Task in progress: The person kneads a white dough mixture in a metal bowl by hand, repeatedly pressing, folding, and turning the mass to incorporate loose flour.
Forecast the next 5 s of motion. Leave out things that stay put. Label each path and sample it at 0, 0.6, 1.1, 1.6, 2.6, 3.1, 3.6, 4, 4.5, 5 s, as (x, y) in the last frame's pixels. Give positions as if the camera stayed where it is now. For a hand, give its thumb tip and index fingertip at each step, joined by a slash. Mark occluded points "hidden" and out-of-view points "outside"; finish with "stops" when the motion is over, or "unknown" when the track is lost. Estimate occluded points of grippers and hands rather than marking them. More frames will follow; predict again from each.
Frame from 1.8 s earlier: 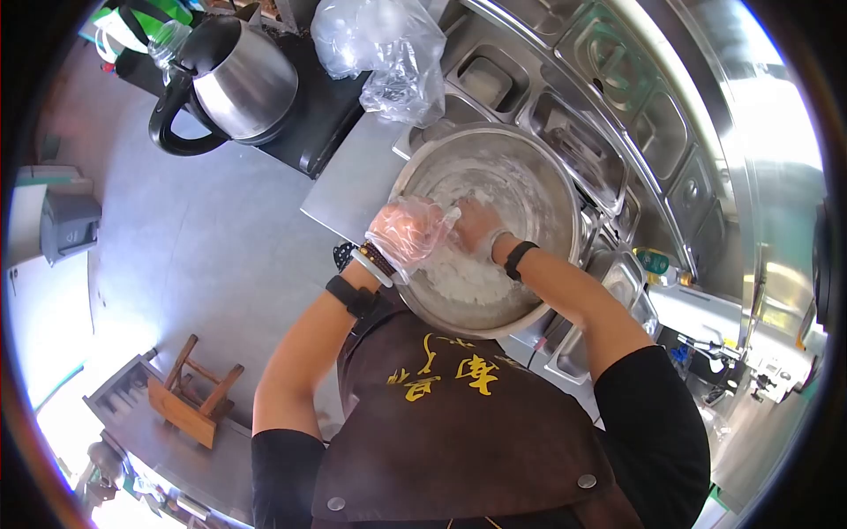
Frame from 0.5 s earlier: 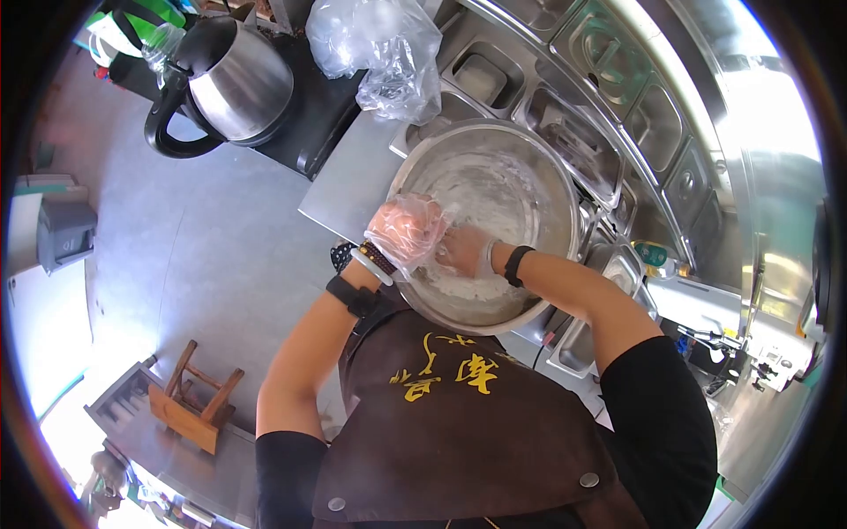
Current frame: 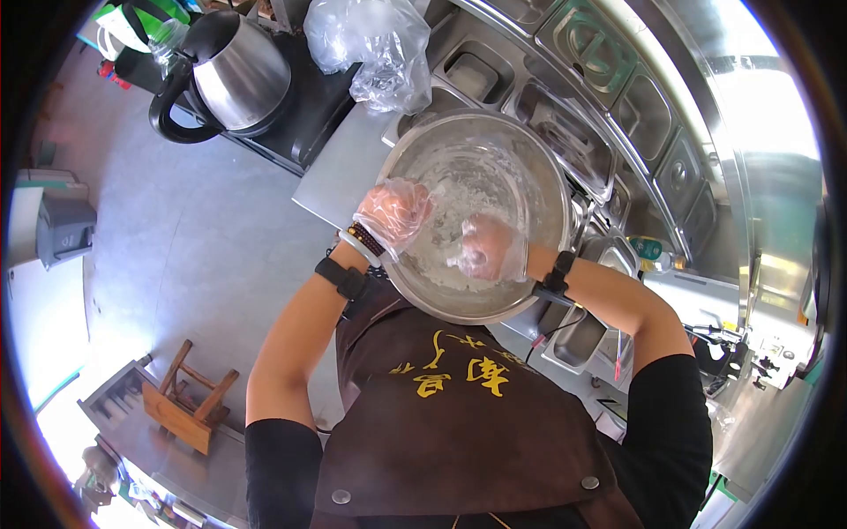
white dough mixture: (471, 251) (459, 254) (451, 257) (462, 249) (459, 254) (458, 249) (464, 253) (461, 249) (449, 254) (456, 246)
left hand: (427, 203)/(418, 202) (424, 205)/(422, 199) (426, 200)/(421, 195) (425, 199)/(418, 198) (424, 200)/(422, 199) (427, 174)/(449, 193) (467, 184)/(497, 196) (428, 218)/(434, 203) (409, 218)/(420, 204) (389, 190)/(391, 172)
right hand: (467, 266)/(468, 250) (447, 282)/(423, 244) (411, 256)/(405, 233) (459, 285)/(457, 258) (443, 243)/(433, 223) (460, 172)/(456, 172) (467, 196)/(463, 185) (483, 176)/(493, 176) (400, 239)/(391, 234) (462, 160)/(469, 155)

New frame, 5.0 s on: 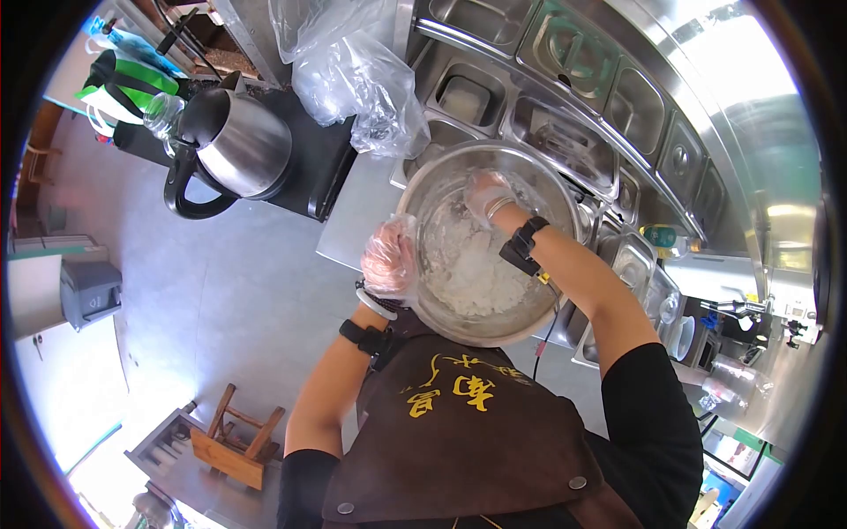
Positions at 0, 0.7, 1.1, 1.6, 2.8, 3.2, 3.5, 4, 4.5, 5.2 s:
large steel mixing bowl: (488, 243) (490, 253) (485, 254) (484, 260) (483, 260) (480, 262) (473, 267) (470, 264) stops
white dough mixture: (476, 271) (472, 283) (476, 275) (473, 277) (461, 288) (453, 284) (448, 295) (446, 306) (452, 301) (457, 296)
left hand: (405, 237)/(404, 221) (408, 230)/(401, 229) (405, 237)/(410, 240) (406, 247)/(398, 241) (402, 252)/(389, 243) (402, 242)/(395, 238) (396, 241)/(389, 240) (394, 244)/(384, 240) (390, 238)/(379, 234) (388, 233)/(380, 230)
right hand: (469, 189)/(475, 182) (431, 265)/(430, 260) (510, 224)/(511, 219) (508, 229)/(508, 221) (422, 292)/(418, 278) (440, 249)/(437, 234) (416, 286)/(425, 283) (439, 328)/(427, 318) (411, 303)/(413, 295) (463, 327)/(442, 316)

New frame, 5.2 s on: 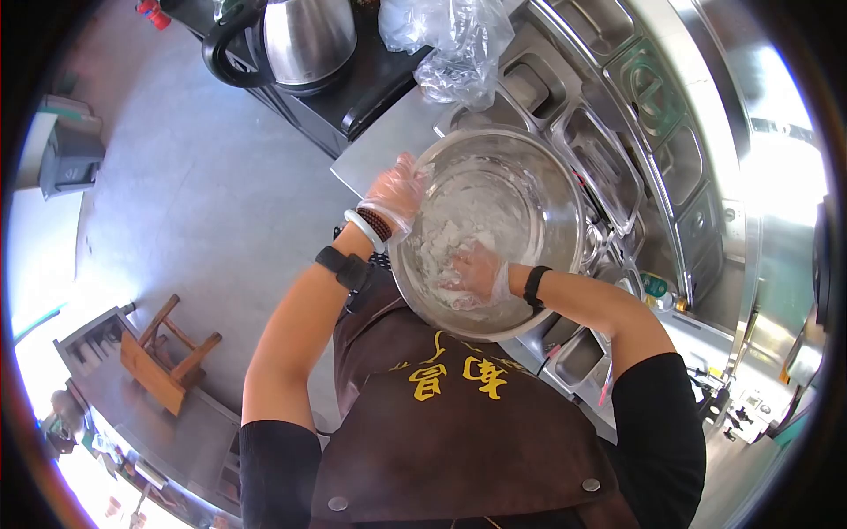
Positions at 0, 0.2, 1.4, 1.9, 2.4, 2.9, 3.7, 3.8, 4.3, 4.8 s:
white dough mixture: (462, 266) (461, 267) (463, 256) (480, 262) (478, 255) (471, 259) (472, 253) (476, 253) (463, 255) (467, 241)
left hand: (421, 174)/(411, 169) (423, 174)/(414, 168) (435, 167)/(420, 162) (433, 168)/(420, 164) (431, 176)/(423, 167) (435, 164)/(421, 159) (437, 165)/(422, 159) (435, 165)/(423, 159) (435, 158)/(424, 152) (439, 155)/(423, 148)
right hand: (457, 299)/(439, 281) (447, 291)/(441, 277) (449, 200)/(460, 187) (489, 279)/(488, 265) (476, 270)/(457, 261) (443, 252)/(442, 238) (478, 275)/(462, 258) (473, 277)/(455, 263) (440, 259)/(435, 247) (518, 213)/(531, 204)

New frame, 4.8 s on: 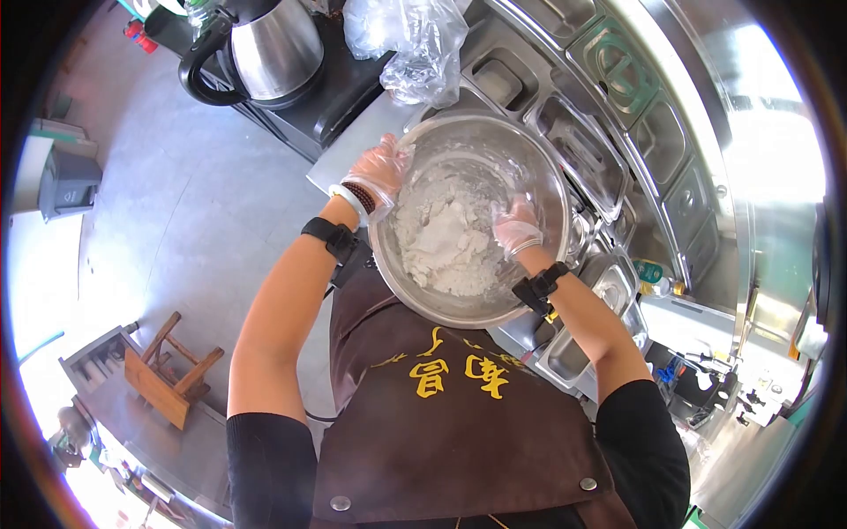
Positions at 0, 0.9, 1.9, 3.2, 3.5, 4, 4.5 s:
white dough mixture: (447, 238) (434, 252) (449, 260) (453, 268) (449, 268) (454, 259) (459, 265)
left hand: (405, 153)/(391, 149) (407, 158)/(394, 154) (413, 163)/(403, 158) (421, 154)/(407, 151) (422, 157)/(410, 152) (425, 154)/(409, 146) (425, 154)/(410, 145)
right hand: (496, 206)/(509, 197) (401, 241)/(399, 233) (439, 294)/(416, 265) (438, 297)/(432, 278) (428, 286)/(423, 271) (428, 249)/(432, 240) (461, 297)/(443, 268)

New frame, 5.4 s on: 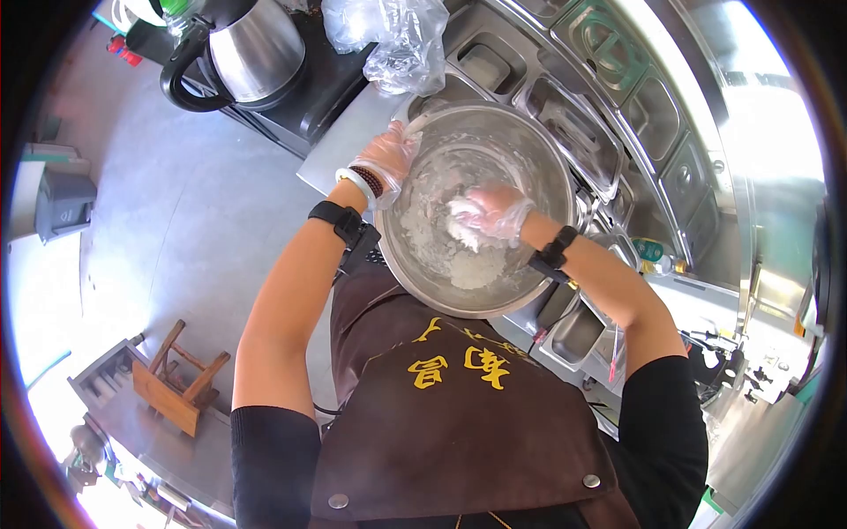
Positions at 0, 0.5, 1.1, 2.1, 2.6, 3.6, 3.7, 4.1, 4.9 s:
white dough mixture: (468, 238) (468, 250) (450, 234) (448, 235) (472, 242) (463, 256) (457, 254) (447, 247) (479, 266)
right hand: (463, 219)/(469, 204) (493, 272)/(478, 256) (430, 242)/(433, 207) (424, 235)/(422, 218) (460, 258)/(460, 240) (459, 286)/(440, 257) (451, 279)/(432, 250) (426, 248)/(418, 234) (481, 282)/(467, 259)

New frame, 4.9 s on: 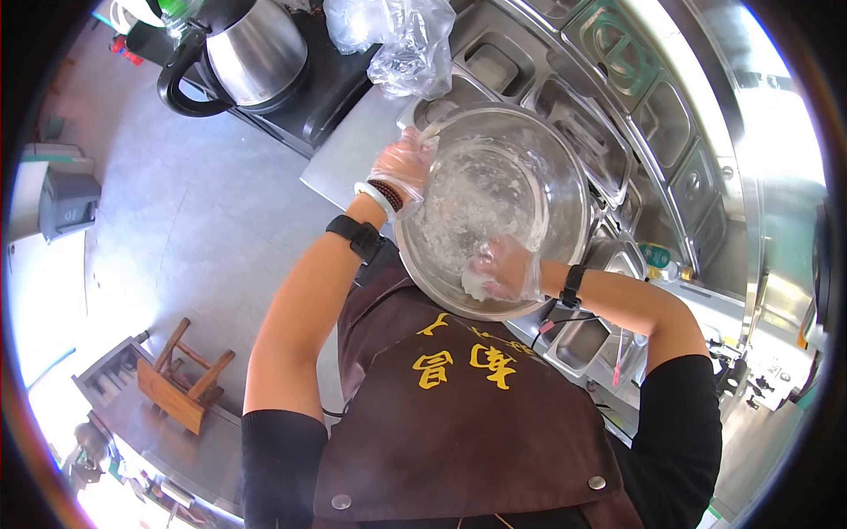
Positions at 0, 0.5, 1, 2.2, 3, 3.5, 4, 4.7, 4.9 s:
white dough mixture: (484, 274) (476, 269) (476, 252) (470, 269) (484, 251) (471, 249) (464, 239) (484, 255) (480, 257)
right hand: (486, 290)/(472, 266) (481, 297)/(459, 276) (467, 258)/(457, 235) (469, 251)/(469, 253) (468, 269)/(468, 229) (461, 271)/(451, 246) (442, 235)/(449, 210) (481, 279)/(474, 245) (480, 286)/(462, 258)

